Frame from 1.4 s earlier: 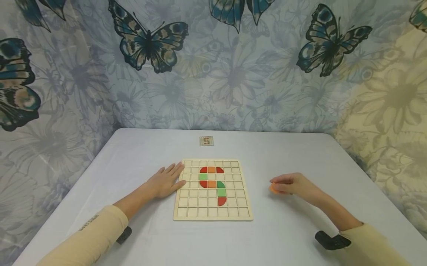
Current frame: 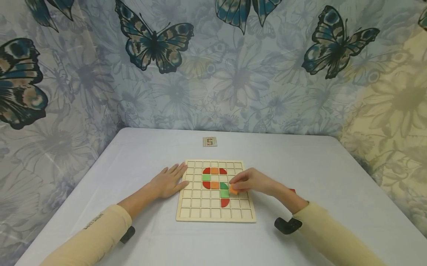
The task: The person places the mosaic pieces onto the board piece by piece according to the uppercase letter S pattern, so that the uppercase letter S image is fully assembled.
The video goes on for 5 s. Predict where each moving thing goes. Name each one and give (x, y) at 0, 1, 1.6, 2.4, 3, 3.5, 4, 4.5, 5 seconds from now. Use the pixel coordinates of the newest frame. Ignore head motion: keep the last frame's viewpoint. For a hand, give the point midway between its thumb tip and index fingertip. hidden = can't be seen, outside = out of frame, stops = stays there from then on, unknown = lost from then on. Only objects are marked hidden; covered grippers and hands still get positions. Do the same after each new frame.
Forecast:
orange square mosaic tile: (234, 191) (215, 197) (216, 198) (215, 199) (216, 200) stops
right hand: (237, 186) (218, 196) (218, 198) (219, 197) (217, 196) (216, 196) (217, 196) (229, 179) (253, 168)

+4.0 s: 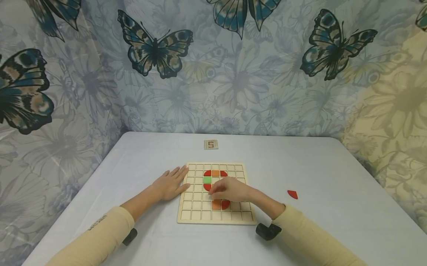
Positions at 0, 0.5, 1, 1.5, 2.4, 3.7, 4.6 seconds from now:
red quarter-circle mosaic tile: (292, 194) (292, 194) (292, 194) (292, 194) (292, 194) (293, 188) (264, 184)
right hand: (216, 197) (229, 181) (252, 170) (275, 168) (295, 179) (294, 190) (267, 180)

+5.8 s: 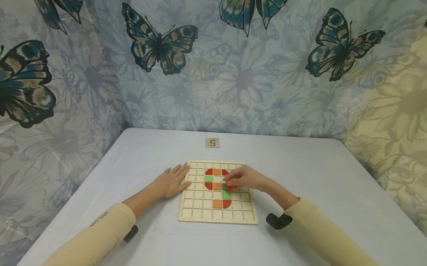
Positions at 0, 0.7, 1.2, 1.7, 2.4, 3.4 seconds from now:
red quarter-circle mosaic tile: (229, 187) (213, 194) (207, 200) (206, 202) stops
right hand: (231, 184) (213, 191) (208, 198) (208, 201) (209, 202) (200, 191)

